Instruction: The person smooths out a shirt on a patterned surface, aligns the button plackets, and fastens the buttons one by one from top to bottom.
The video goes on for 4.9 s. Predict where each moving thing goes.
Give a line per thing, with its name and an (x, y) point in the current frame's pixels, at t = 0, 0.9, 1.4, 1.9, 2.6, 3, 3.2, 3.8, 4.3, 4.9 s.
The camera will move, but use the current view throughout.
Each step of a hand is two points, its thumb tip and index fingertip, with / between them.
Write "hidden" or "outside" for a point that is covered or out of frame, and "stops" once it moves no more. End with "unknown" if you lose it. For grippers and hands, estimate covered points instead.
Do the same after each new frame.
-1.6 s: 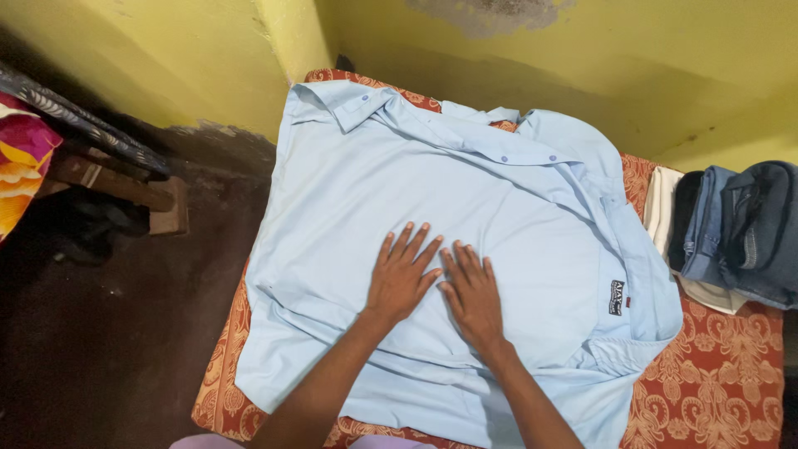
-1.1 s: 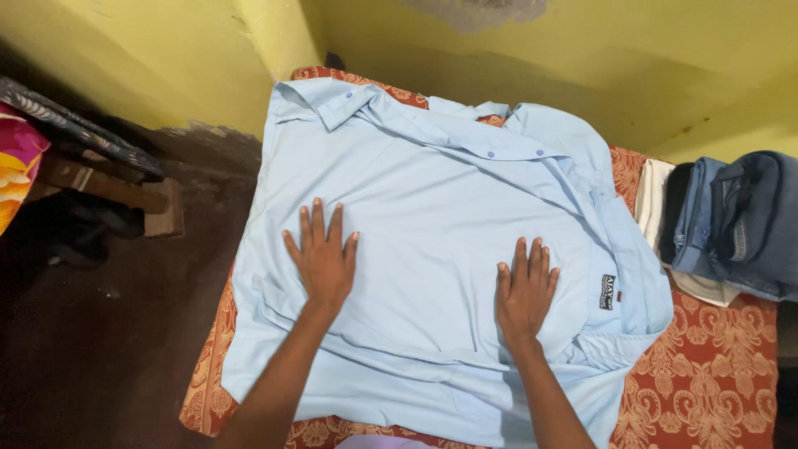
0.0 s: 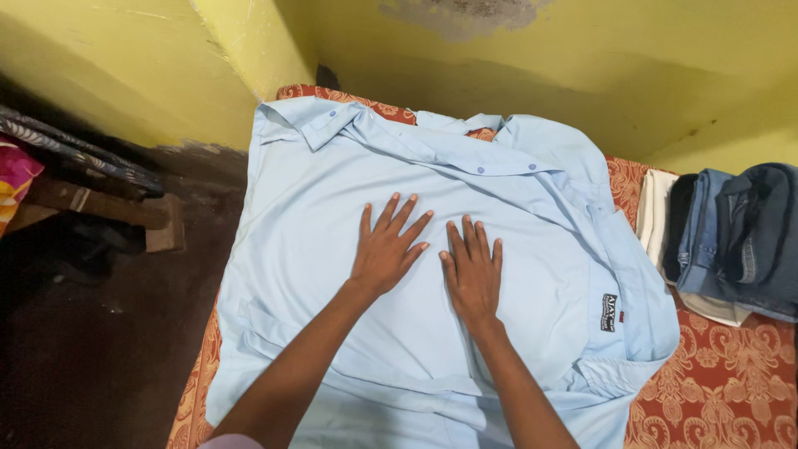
light blue button-up shirt: (434, 277) (436, 261) (431, 258) (439, 261) (428, 283) (418, 292) (427, 302) (419, 327) (411, 332) (414, 343)
left hand: (424, 242)/(426, 208) (381, 184)/(373, 151) (373, 172)/(364, 143) (316, 194)/(298, 163) (244, 302)/(228, 317) (240, 319)/(235, 345) (235, 331)/(244, 367) (257, 387)/(247, 394) (230, 413)/(223, 402) outside/(336, 448)
right hand: (443, 253)/(452, 225) (517, 198)/(530, 195) (406, 252)/(419, 222) (409, 251)/(419, 223) (347, 364)/(349, 343) (318, 425)/(311, 409) (304, 443)/(307, 401) outside outside outside

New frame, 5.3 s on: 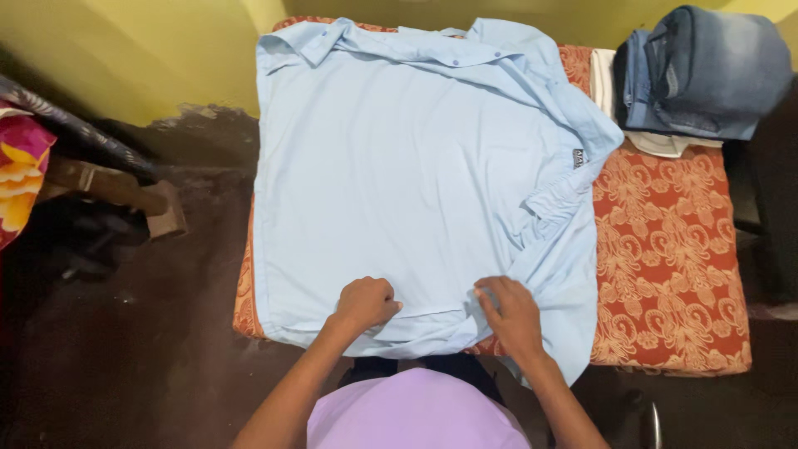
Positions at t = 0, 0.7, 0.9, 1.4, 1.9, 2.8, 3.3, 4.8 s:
light blue button-up shirt: (421, 193) (425, 189) (430, 190) (441, 183) (441, 182) (447, 176) (455, 173) (437, 162)
left hand: (398, 306)/(382, 315) (567, 259)/(546, 254) (573, 253)/(554, 257) (511, 279)/(491, 288) (531, 269)/(517, 258) (479, 223)/(468, 189) (484, 179)/(468, 150) (478, 114)/(459, 87)
right hand: (475, 296)/(476, 293) (597, 293)/(603, 293) (618, 298)/(618, 299) (620, 257)/(619, 261) (598, 226)/(604, 224) (523, 210)/(534, 181) (538, 170)/(552, 145) (535, 78)/(540, 85)

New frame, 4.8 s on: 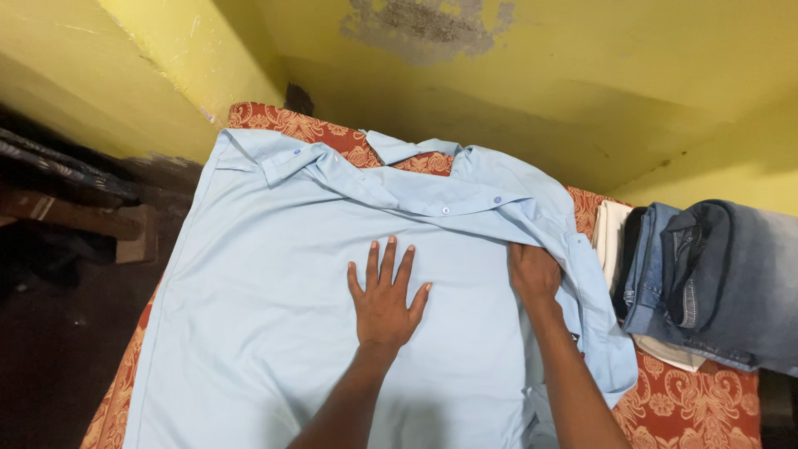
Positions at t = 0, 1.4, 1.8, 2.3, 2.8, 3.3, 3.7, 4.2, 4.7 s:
left hand: (427, 286)/(410, 249) (409, 279)/(400, 249) (403, 279)/(400, 249) (403, 271)/(394, 238) (365, 207)/(356, 186) (368, 264)/(365, 227) (326, 208)/(321, 180) (308, 263)/(310, 228) (255, 193)/(252, 172)
right hand: (512, 237)/(522, 237) (416, 230)/(425, 212) (407, 245)/(424, 215) (415, 266)/(432, 238) stops

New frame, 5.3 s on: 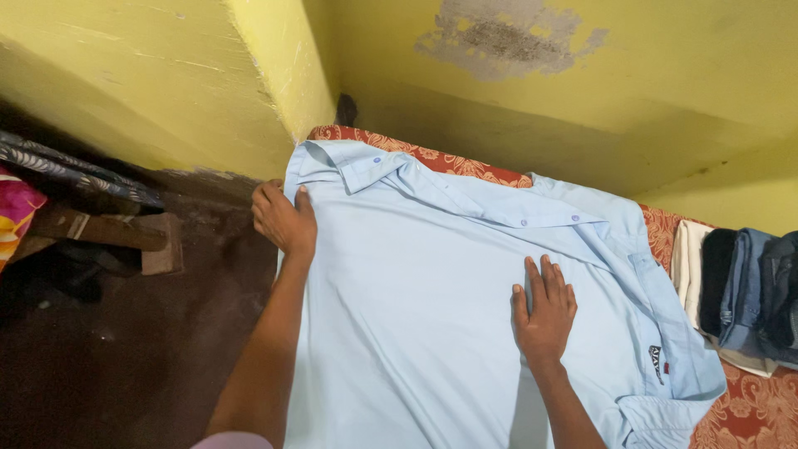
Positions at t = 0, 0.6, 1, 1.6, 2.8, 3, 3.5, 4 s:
light blue button-up shirt: (476, 327) (475, 328) (482, 328) (483, 329) (474, 365) (480, 364) (481, 378) (484, 391)
left hand: (304, 190)/(278, 181) (396, 214)/(389, 186) (399, 257)/(384, 223) (402, 291)/(383, 258) (418, 416)/(401, 371) (355, 398)/(333, 359) outside outside
right hand: (517, 287)/(529, 260) (516, 290)/(528, 263) (508, 289)/(523, 264) (455, 315)/(472, 285) (415, 447)/(429, 403) outside/(435, 421) outside outside

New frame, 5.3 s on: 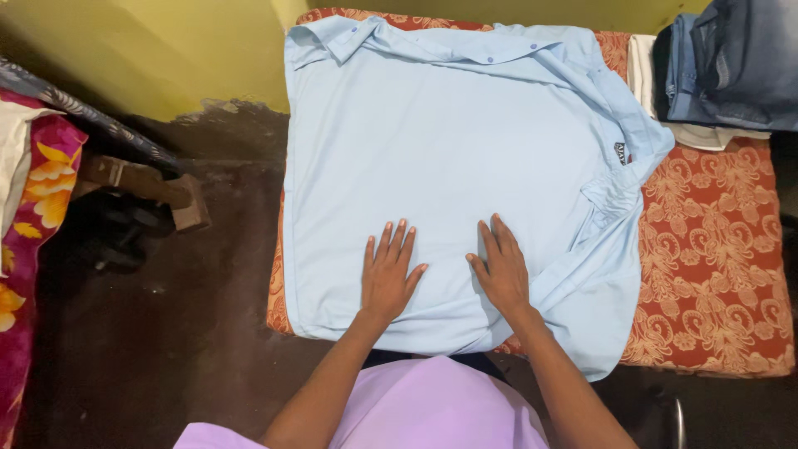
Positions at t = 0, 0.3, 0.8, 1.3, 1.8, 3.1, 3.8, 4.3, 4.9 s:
light blue button-up shirt: (461, 185) (465, 190) (470, 189) (467, 182) (470, 170) (480, 140) (480, 164) (469, 174) (468, 173)
left hand: (428, 266)/(413, 229) (432, 263)/(420, 228) (475, 264)/(464, 229) (493, 233)/(493, 200) (505, 178)/(508, 153) (500, 51)/(506, 69) (485, 63)/(497, 86) (450, 112)/(434, 112) (386, 113)/(387, 121)
right hand: (469, 256)/(483, 222) (537, 262)/(541, 241) (580, 247)/(580, 234) (508, 212)/(504, 186) (537, 159)/(549, 135) (627, 74)/(632, 55) (649, 123)/(647, 113) (621, 158)/(617, 146) (516, 158)/(513, 129)

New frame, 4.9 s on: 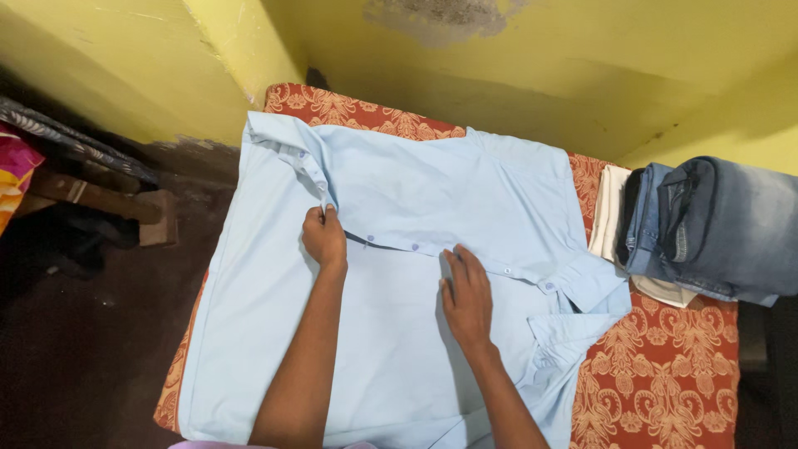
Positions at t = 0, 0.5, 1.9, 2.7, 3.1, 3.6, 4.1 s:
light blue button-up shirt: (401, 289) (401, 288) (398, 275) (389, 262) (395, 264) (383, 264) (390, 263)
left hand: (330, 208)/(330, 215) (280, 202)/(287, 200) (225, 175)/(220, 179) (240, 127)/(241, 116) (230, 185)/(224, 201) (255, 187)/(235, 163) (300, 149)/(287, 119)
right hand: (452, 284)/(452, 255) (436, 278)/(440, 252) (425, 217)/(425, 215) (441, 141)/(444, 108) (343, 249)/(348, 228) (337, 233)/(342, 218) (345, 197)/(359, 167)

